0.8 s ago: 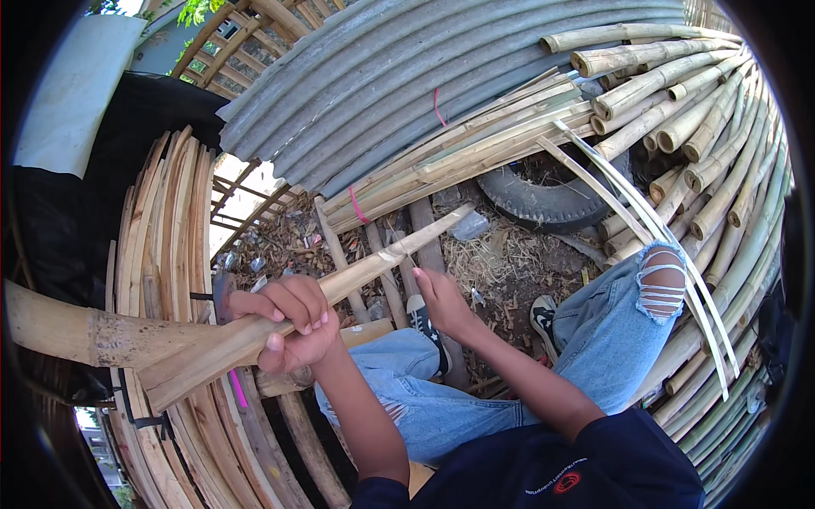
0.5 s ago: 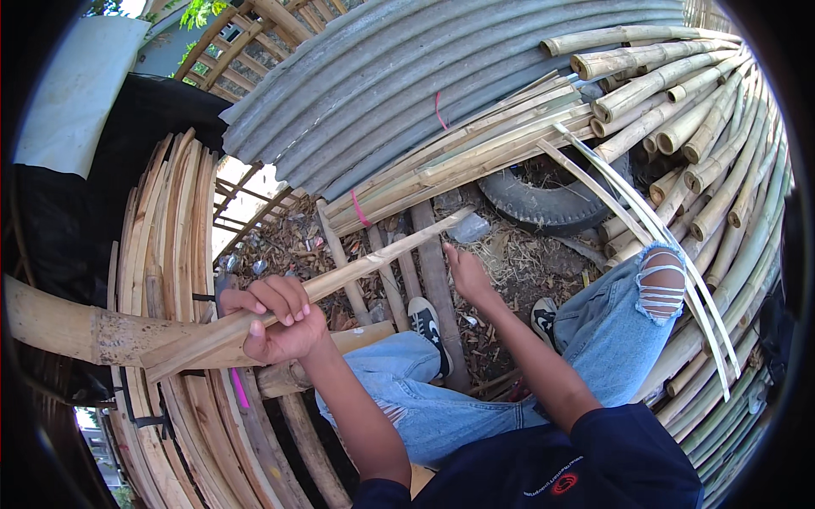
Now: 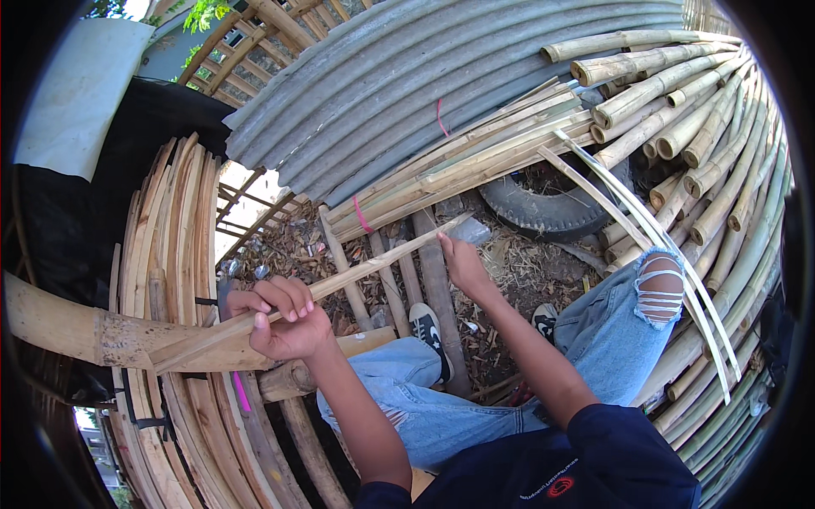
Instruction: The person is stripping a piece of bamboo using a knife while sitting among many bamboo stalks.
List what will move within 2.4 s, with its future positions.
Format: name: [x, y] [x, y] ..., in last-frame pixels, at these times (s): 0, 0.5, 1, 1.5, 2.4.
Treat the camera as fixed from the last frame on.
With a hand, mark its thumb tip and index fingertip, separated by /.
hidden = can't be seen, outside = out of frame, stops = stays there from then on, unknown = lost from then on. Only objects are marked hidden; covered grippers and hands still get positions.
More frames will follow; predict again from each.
long split bamboo strip: [334, 282] [337, 277] [333, 275] [340, 270] [327, 266]
small knife: [433, 225] [413, 231] [433, 240] [417, 236] hidden
left hand: [256, 313]/[264, 309] [259, 306]/[263, 302] [255, 308]/[257, 301] [258, 302]/[262, 298] [245, 297]/[230, 258]
right hand: [445, 239]/[449, 255] [429, 243]/[434, 248] [441, 253]/[444, 270] [437, 249]/[441, 261] [502, 280]/[507, 293]

